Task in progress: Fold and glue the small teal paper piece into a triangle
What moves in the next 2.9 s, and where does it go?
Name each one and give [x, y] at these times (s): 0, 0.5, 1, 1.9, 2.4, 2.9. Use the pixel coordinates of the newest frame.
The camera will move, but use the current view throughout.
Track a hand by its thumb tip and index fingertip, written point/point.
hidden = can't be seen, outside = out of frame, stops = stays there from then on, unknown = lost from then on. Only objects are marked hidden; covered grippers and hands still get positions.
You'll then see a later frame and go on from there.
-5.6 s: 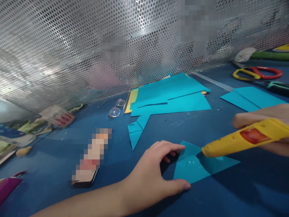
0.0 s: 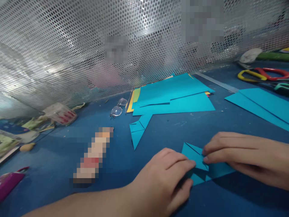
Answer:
left hand: [195, 179]/[199, 168] [194, 178]/[198, 170] [195, 179]/[198, 174] [196, 177]/[187, 173] [191, 177]/[183, 173] [190, 182]/[180, 172]

